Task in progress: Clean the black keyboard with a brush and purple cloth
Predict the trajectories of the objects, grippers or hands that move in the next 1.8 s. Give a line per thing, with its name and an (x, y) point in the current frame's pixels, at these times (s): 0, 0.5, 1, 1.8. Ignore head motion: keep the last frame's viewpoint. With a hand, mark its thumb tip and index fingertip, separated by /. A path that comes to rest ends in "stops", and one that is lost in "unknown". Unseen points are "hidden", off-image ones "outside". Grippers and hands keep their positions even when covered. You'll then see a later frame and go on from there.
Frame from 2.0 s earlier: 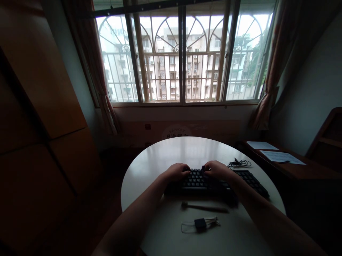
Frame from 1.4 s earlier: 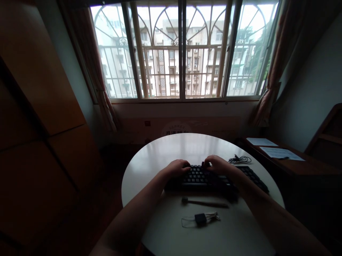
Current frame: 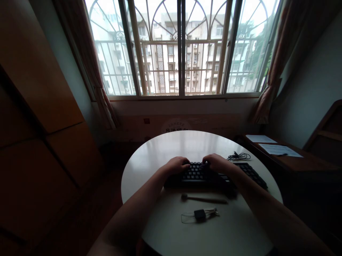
purple cloth: (206, 166) (208, 166) (213, 164) (217, 172)
right hand: (211, 166)/(202, 166) (210, 166)/(209, 166) (211, 158)/(215, 159) (213, 167)/(218, 165)

